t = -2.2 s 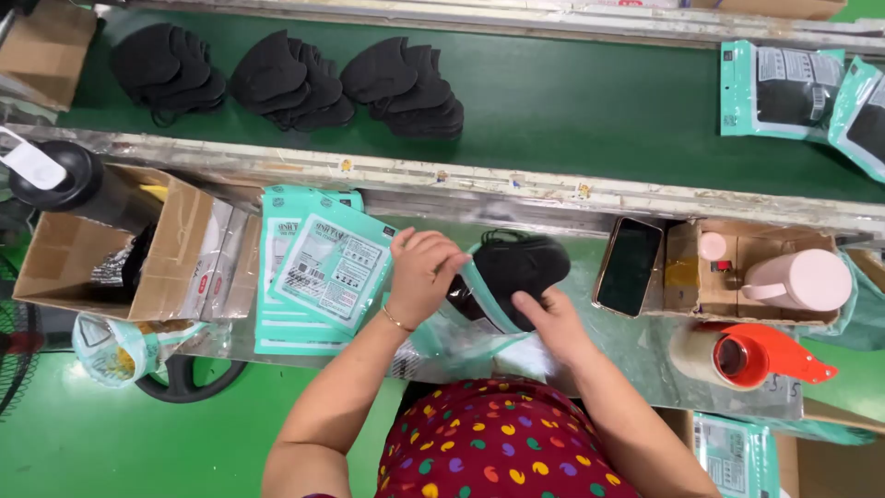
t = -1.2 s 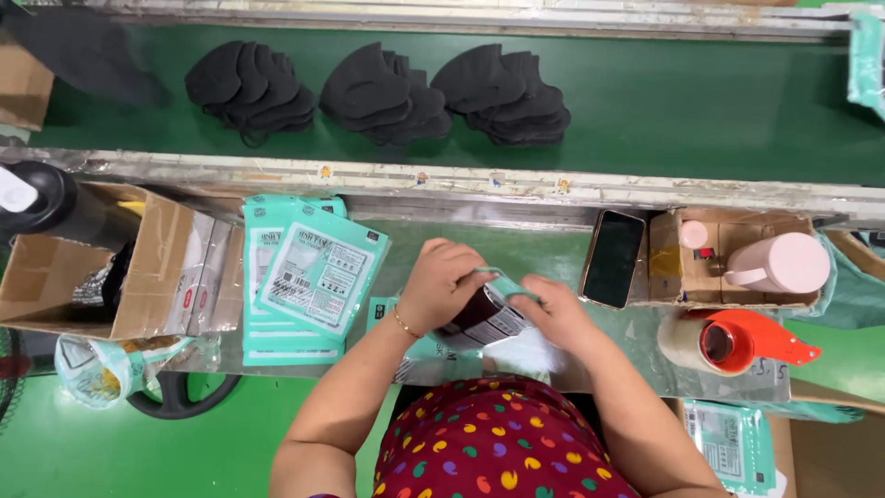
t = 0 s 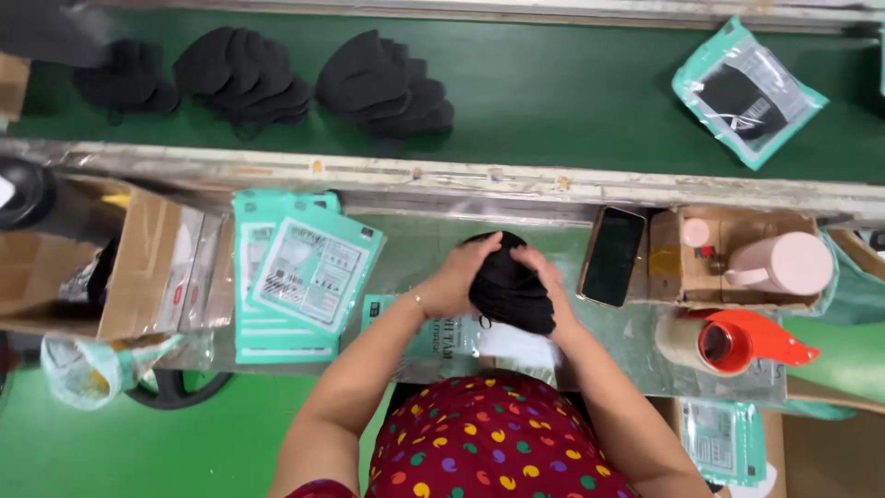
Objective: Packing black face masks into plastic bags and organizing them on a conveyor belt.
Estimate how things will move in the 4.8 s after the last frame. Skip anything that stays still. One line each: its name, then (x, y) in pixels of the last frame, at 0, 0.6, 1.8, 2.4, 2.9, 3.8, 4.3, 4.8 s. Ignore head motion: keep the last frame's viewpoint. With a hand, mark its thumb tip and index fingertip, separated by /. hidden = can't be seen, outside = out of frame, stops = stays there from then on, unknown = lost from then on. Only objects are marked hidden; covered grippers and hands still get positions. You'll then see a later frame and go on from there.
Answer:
teal plastic mask bag: (317, 268) (322, 268) (453, 310) (472, 330) (562, 215) (770, 134) stops
teal plastic mask bag: (254, 256) (254, 256) (254, 256) (254, 256) (254, 256) (254, 256) (280, 265) (334, 255)
stack of black masks: (510, 284) (519, 262) (470, 306) (468, 331) (555, 211) (772, 147) stops
stack of black masks: (384, 86) (384, 86) (384, 86) (384, 86) (384, 86) (517, 276) (506, 289) (507, 285)
left hand: (490, 302)/(499, 237) (348, 230)/(338, 216) (468, 263)/(470, 265) (493, 292)/(486, 289) (440, 158)/(432, 126) (503, 329)/(491, 241) (315, 213)/(317, 210) (375, 235)/(368, 218)
right hand: (509, 293)/(517, 254) (527, 291)/(529, 265) (489, 327)/(481, 315) (499, 295)/(498, 287) (607, 249)/(594, 249) (503, 312)/(523, 250) (516, 292)/(510, 262) (520, 318)/(508, 257)

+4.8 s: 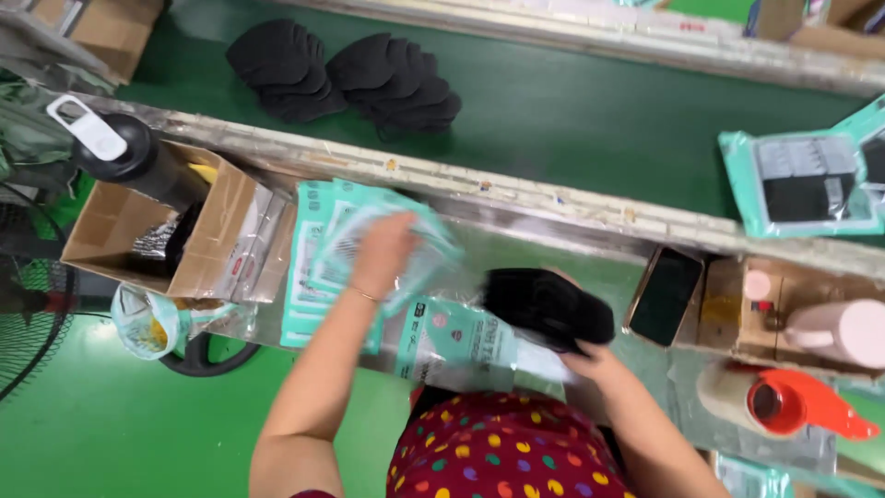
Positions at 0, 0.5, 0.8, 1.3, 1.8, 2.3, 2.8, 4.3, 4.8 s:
teal plastic mask bag: (387, 252) (494, 286) (490, 305) (505, 303) (521, 334) (525, 335) (744, 115) stops
teal plastic mask bag: hidden (389, 250) (389, 250) (389, 250) (389, 250) (389, 250) (389, 250) (375, 254) (470, 279)
stack of black masks: (548, 307) (567, 290) (549, 312) (509, 308) (516, 336) (518, 336) (741, 126) stops
stack of black masks: (394, 83) (394, 83) (394, 83) (394, 83) (394, 83) (394, 83) (443, 92) (552, 296) (566, 283)
left hand: (418, 240)/(414, 222) (508, 300)/(519, 263) (506, 281)/(501, 280) (503, 264)/(501, 264) (528, 308)/(528, 300) (522, 299)/(516, 294) (469, 138)/(444, 84) (393, 225)/(383, 221) (492, 315)/(503, 311)
right hand: (554, 342)/(549, 280) (525, 314)/(535, 285) (516, 339)/(514, 308) (526, 325)/(517, 314) (534, 315)/(530, 310) (534, 313)/(545, 311) (602, 295)/(595, 278) (551, 323)/(559, 304) (544, 297)/(548, 285)

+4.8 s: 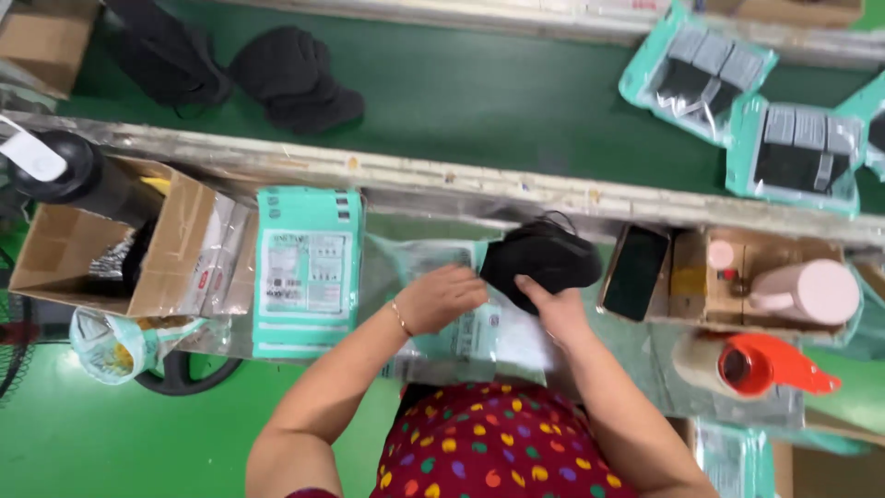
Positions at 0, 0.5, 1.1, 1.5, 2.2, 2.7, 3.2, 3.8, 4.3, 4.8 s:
teal plastic mask bag: (436, 274) (434, 266) (453, 298) (470, 309) (483, 324) (684, 121) stops
teal plastic mask bag: (308, 267) (308, 267) (308, 267) (308, 267) (308, 267) (308, 267) (308, 267) (308, 267) (286, 274) (295, 271)
stack of black masks: (539, 266) (525, 279) (509, 296) (479, 312) (478, 325) (686, 132) stops
stack of black masks: (293, 80) (293, 80) (293, 80) (293, 80) (293, 80) (410, 89) (536, 269) (499, 293) (531, 268) (525, 272)
left hand: (469, 304)/(480, 299) (467, 307)/(487, 302) (483, 265)/(480, 264) (503, 289)/(506, 284) (489, 287)/(484, 284) (435, 137)/(408, 80) (503, 291)/(509, 248) (477, 292)/(480, 241) (315, 226)/(305, 213) (315, 226)/(300, 221)
right hand: (521, 281)/(524, 269) (504, 310)/(503, 293) (494, 323)/(490, 303) (485, 323)/(489, 313) (505, 300)/(517, 299) (571, 283)/(564, 271) (534, 295)/(542, 248) (508, 318)/(519, 280) (521, 298)/(525, 283) (525, 303)/(531, 287)

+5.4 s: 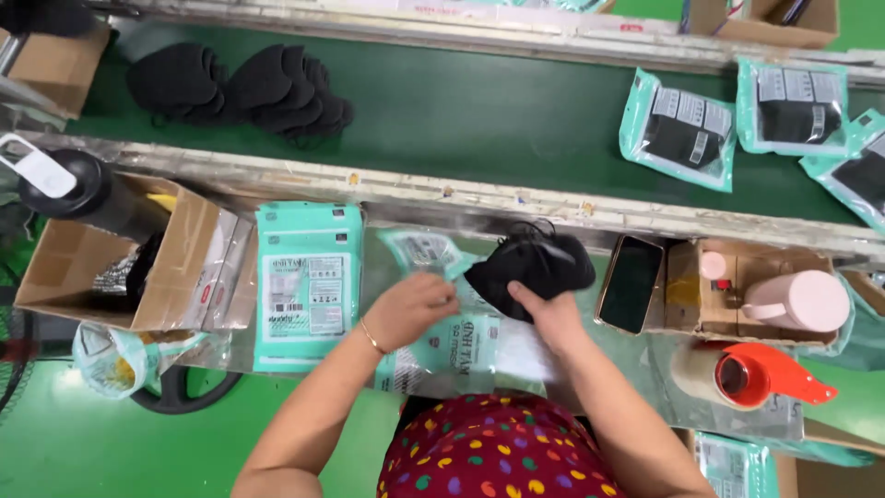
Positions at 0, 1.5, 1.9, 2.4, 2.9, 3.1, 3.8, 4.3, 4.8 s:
teal plastic mask bag: (429, 263) (477, 333) (467, 334) (471, 329) (585, 216) (662, 128) stops
teal plastic mask bag: (308, 286) (308, 286) (308, 286) (308, 286) (308, 286) (308, 286) (308, 286) (295, 280) (358, 258)
stack of black masks: (531, 271) (471, 337) (464, 338) (468, 332) (599, 214) (661, 141) stops
stack of black masks: (290, 91) (290, 91) (290, 91) (290, 91) (290, 91) (398, 97) (517, 283) (512, 300) (518, 297)
left hand: (442, 311)/(453, 303) (490, 305)/(484, 296) (487, 306)/(482, 301) (483, 308)/(480, 301) (424, 177)/(404, 145) (428, 141)/(402, 96) (503, 327)/(498, 246) (348, 245)/(346, 238) (408, 270)/(406, 264)
right hand: (512, 289)/(522, 268) (498, 313)/(494, 306) (492, 307)/(493, 299) (493, 315)/(493, 307) (605, 271)/(594, 263) (554, 299)/(544, 292) (499, 321)/(535, 256) (509, 309)/(509, 276) (521, 317)/(511, 299)

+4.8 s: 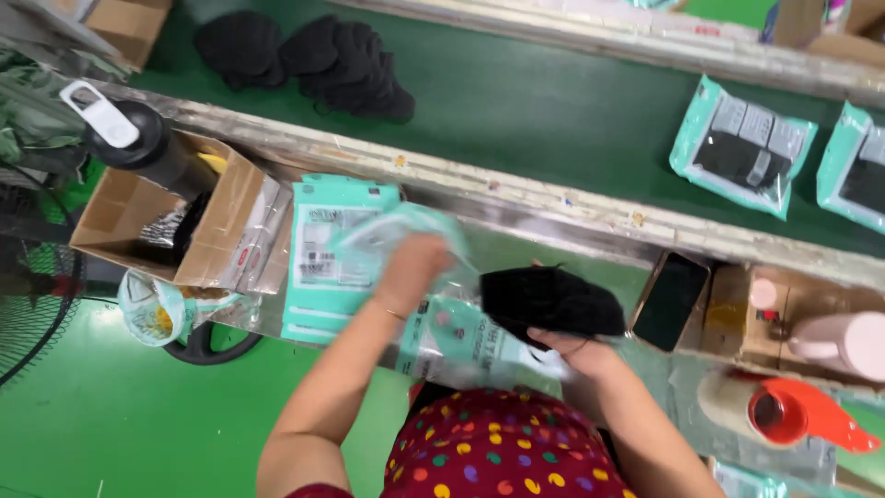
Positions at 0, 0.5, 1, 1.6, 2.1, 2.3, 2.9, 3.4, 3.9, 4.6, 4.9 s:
teal plastic mask bag: (401, 246) (480, 277) (483, 343) (502, 330) (502, 314) (501, 307) (812, 180) stops
teal plastic mask bag: (332, 256) (332, 256) (332, 256) (332, 256) (332, 256) (332, 256) (332, 256) (332, 256) (332, 256) (360, 254) (477, 266)
stack of black masks: (550, 303) (566, 296) (496, 340) (494, 332) (493, 312) (494, 306) (838, 186) stops
stack of black masks: (347, 68) (347, 68) (347, 68) (347, 68) (347, 68) (347, 68) (330, 51) (554, 300) (522, 312) (532, 295) (559, 289)
left hand: (443, 263)/(441, 257) (504, 308)/(509, 291) (524, 301)/(514, 298) (517, 304)/(513, 299) (502, 283)/(495, 275) (506, 277)/(503, 270) (364, 105)/(345, 74) (516, 315)/(530, 297) (496, 305)/(498, 254) (387, 235)/(376, 230) (484, 309)/(494, 302)
right hand: (550, 324)/(541, 304) (525, 319)/(525, 303) (510, 344)/(508, 336) (528, 313)/(529, 308) (543, 321)/(550, 318) (546, 316)/(550, 314) (593, 297)/(583, 291) (550, 305)/(553, 264) (529, 317)/(540, 280) (529, 325)/(527, 303) (534, 311)/(536, 295)

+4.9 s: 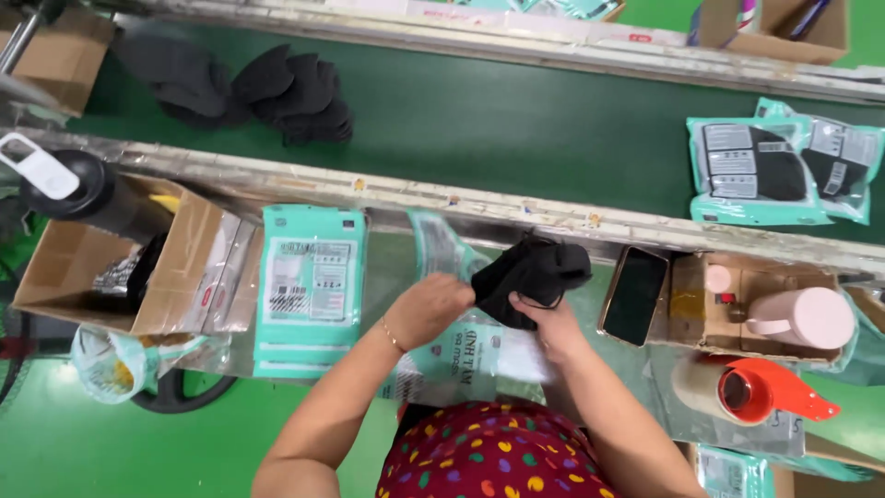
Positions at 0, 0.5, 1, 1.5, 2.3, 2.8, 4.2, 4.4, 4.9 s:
teal plastic mask bag: (442, 263) (497, 282) (470, 347) (480, 340) outside (863, 150) hidden hidden hidden
stack of black masks: (531, 277) (519, 281) (464, 351) (473, 339) outside (866, 152) hidden hidden hidden
left hand: (458, 304)/(468, 297) (478, 283)/(467, 252) (494, 295)/(493, 291) (503, 311)/(499, 306) (496, 299)/(500, 271) (487, 279)/(486, 259) (531, 294)/(525, 266) (539, 298)/(534, 269) (540, 302)/(534, 272)
right hand: (508, 300)/(509, 284) (495, 312)/(494, 287) (470, 339)/(473, 327) (496, 320)/(502, 305) outside outside (871, 326)/outside (882, 324)/outside (801, 335)/(796, 319)

